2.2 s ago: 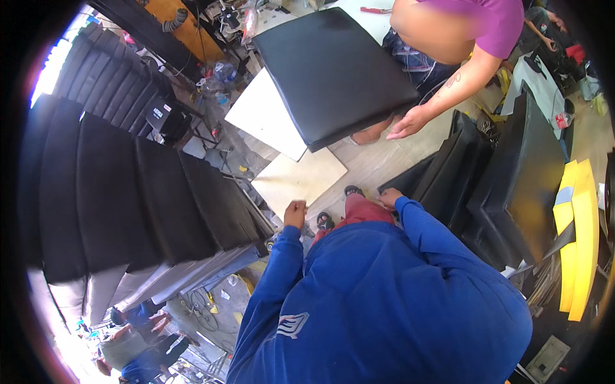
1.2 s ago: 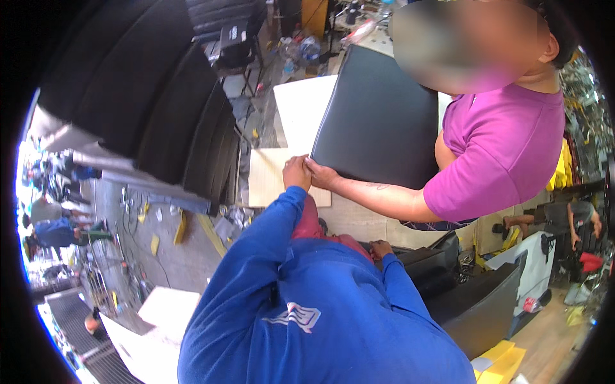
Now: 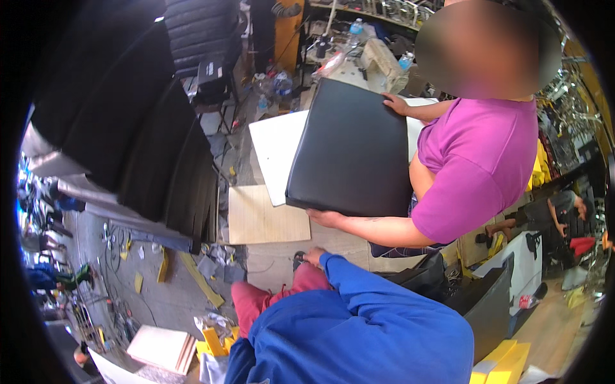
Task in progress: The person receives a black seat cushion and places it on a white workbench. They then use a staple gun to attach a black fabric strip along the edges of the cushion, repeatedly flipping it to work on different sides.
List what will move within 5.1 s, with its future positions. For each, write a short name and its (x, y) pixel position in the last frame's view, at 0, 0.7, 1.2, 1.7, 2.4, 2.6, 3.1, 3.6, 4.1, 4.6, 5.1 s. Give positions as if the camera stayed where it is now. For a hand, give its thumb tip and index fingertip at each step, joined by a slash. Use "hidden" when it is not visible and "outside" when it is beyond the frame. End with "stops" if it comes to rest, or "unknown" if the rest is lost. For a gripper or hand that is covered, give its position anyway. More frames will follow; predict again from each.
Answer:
black seat cushion with plywood base: (351, 149) (351, 149) (359, 171) (346, 214) (325, 251) (311, 257) (196, 321) outside outside outside outside
left hand: (221, 346)/(221, 347) (228, 278)/(228, 281) (216, 235)/(219, 223) (232, 140)/(247, 141) (198, 245)/(208, 243) (182, 284)/(192, 278) (134, 372)/(146, 372) unknown
right hand: (302, 258)/(310, 263) (290, 282)/(297, 281) (419, 249)/(412, 242) (336, 95)/(343, 88) (444, 180)/(445, 165) (459, 203)/(459, 187) (239, 198)/(236, 186) (131, 330)/(139, 336) (148, 370)/(160, 366) (128, 358)/(132, 356) (112, 378)/(115, 378)

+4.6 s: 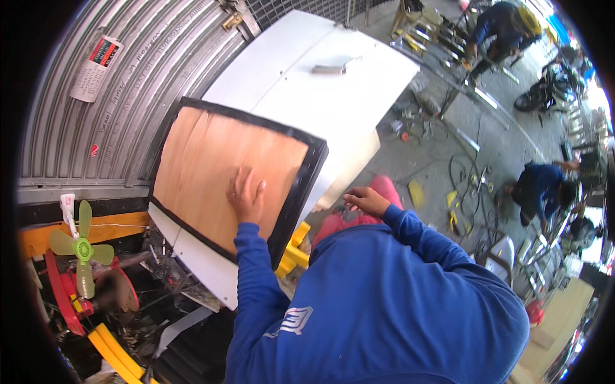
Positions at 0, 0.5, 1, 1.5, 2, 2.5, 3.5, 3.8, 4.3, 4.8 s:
black seat cushion with plywood base: (235, 180) (227, 182) (223, 191) (224, 182) (225, 191) (225, 191) (225, 191) (225, 191) (225, 191) (240, 181)
long thin metal rod: (349, 12) (349, 12) (349, 12) (349, 12) outside (323, 22) (304, 88) (311, 74) stops
black water bottle: hidden (350, 27) (350, 27) (344, 36) (342, 37) (361, 32) (306, 10) stops
small metal pick with looped end: hidden hidden hidden hidden hidden hidden hidden hidden (373, 31) (338, 149)
left hand: (263, 185)/(249, 170) (302, 170)/(275, 163) (299, 184)/(272, 173) (281, 124)/(256, 126) outside unknown
right hand: (346, 196)/(346, 199) (350, 57)/(349, 59) (341, 30)/(338, 26) (343, 48)/(341, 42) (342, 48)/(342, 43) (350, 19)/(352, 15) outside (346, 23)/(346, 16) (374, 27)/(375, 27) (361, 146)/(364, 143)

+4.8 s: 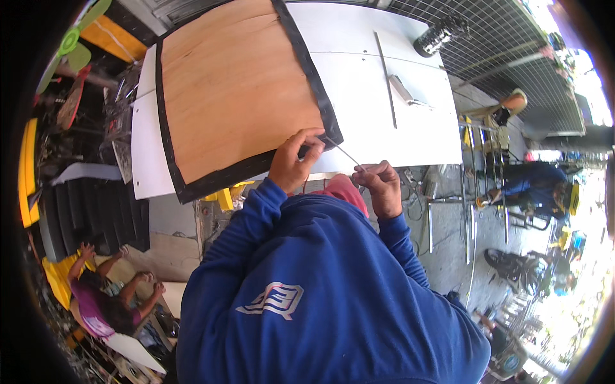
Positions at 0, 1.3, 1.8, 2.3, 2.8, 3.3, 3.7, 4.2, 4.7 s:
black seat cushion with plywood base: (240, 96) (244, 91) (247, 86) (240, 84) (243, 86) (238, 84) (239, 88) (241, 89) (240, 105)
small metal pick with looped end: (346, 156) (350, 147) (348, 148) (348, 148) (338, 141) (347, 148) (354, 154) (364, 162) (338, 147)
left hand: (320, 148)/(319, 133) (319, 140)/(326, 125) (319, 140)/(327, 126) (316, 141)/(326, 126) (315, 143)/(324, 128) (310, 146)/(320, 131) (312, 145)/(323, 128) (309, 155)/(323, 144) (301, 167)/(317, 156)
right hand: (365, 173)/(369, 173) (351, 155)/(346, 143) (349, 155)/(347, 145) (350, 152)/(347, 142) (340, 139)/(339, 153) (329, 141)/(334, 161) (395, 159)/(388, 182) (370, 171)/(370, 167) (338, 151)/(339, 150)

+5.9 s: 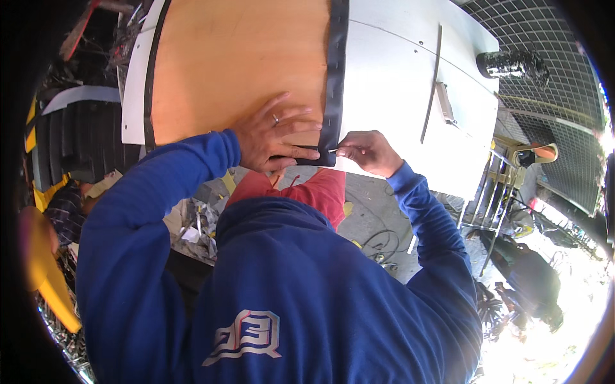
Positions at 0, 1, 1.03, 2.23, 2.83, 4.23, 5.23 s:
black seat cushion with plywood base: (245, 72) (244, 71) (244, 70) (244, 64) hidden (239, 71) (249, 60)
small metal pick with looped end: (338, 151) hidden hidden (331, 165) hidden (338, 154) (327, 152)
left hand: (292, 162)/(316, 158) (294, 164)/(317, 158) (294, 164)/(317, 159) (300, 149)/(319, 131) unknown
right hand: (340, 152)/(340, 153) (327, 147)/(355, 165) (326, 147)/(355, 165) (335, 178)/(339, 162) (337, 174)/(338, 153) (341, 163)/(340, 154) (335, 161)/(329, 154)

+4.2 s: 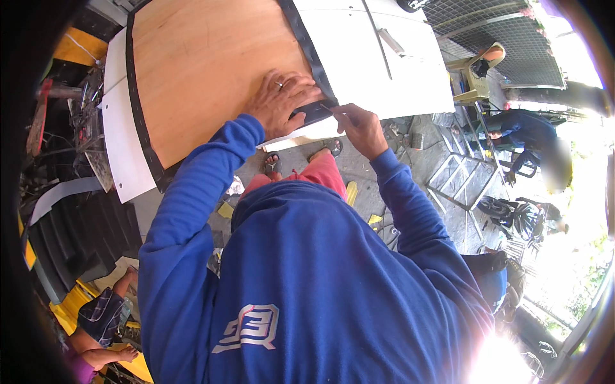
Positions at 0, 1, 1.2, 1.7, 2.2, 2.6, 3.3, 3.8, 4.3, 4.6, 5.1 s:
black seat cushion with plywood base: (221, 77) (230, 61) (227, 67) (224, 66) (224, 63) (226, 63) (221, 66) (224, 60) (227, 55) stops
small metal pick with looped end: (332, 111) (333, 110) (333, 108) (332, 109) (362, 143) (380, 165) (328, 117) (327, 115) (325, 116) (325, 116) hidden
left hand: (301, 115)/(319, 93) (295, 119)/(310, 91) (294, 119)/(308, 91) (295, 119)/(309, 91) (289, 116)/(301, 107) (294, 119)/(305, 108) (298, 112)/(307, 101) (295, 111)/(305, 101) (292, 112)/(301, 102) stops
right hand: (339, 116)/(334, 111) (333, 118)/(325, 116) (333, 120)/(327, 116) (332, 121)/(329, 114) (332, 121)/(320, 105) (378, 166)/(376, 156) (335, 126)/(327, 122) (324, 121)/(323, 120) (319, 118)/(316, 119) (315, 118)/(314, 117) (305, 109)/(304, 123)

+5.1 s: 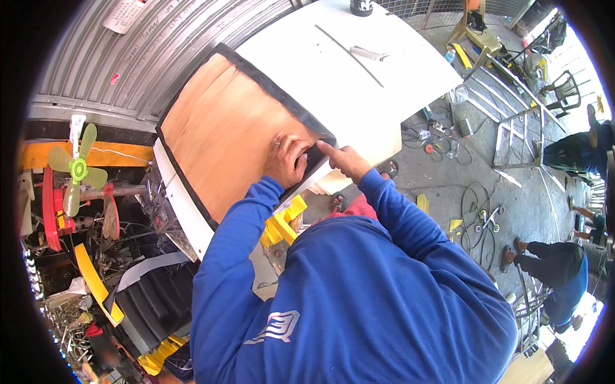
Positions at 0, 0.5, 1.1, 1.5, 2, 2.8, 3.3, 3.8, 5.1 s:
black seat cushion with plywood base: (238, 134) (238, 135) (236, 144) (236, 135) (236, 129) (244, 144) (248, 146) (247, 151) (156, 178)
long thin metal rod: (350, 55) (350, 55) (350, 55) (350, 55) (347, 58) (325, 40) (278, 17) (262, 140) (62, 165)
small metal pick with looped end: hidden hidden hidden (375, 90) (333, 82) stops
left hand: (304, 157)/(307, 145) (303, 156)/(304, 145) (340, 141)/(329, 137) (335, 153)/(326, 156) (325, 165)/(318, 170) (324, 177)/(314, 179) (320, 174)/(312, 177) (321, 171)/(316, 175) (108, 178)/(112, 178)
right hand: (319, 151)/(329, 162) (325, 163)/(342, 172) (420, 160)/(423, 162) (382, 97)/(383, 98) (334, 51)/(333, 52) (328, 46)/(323, 49) (286, 40)/(278, 42) (272, 150)/(269, 151) (96, 170)/(103, 173)

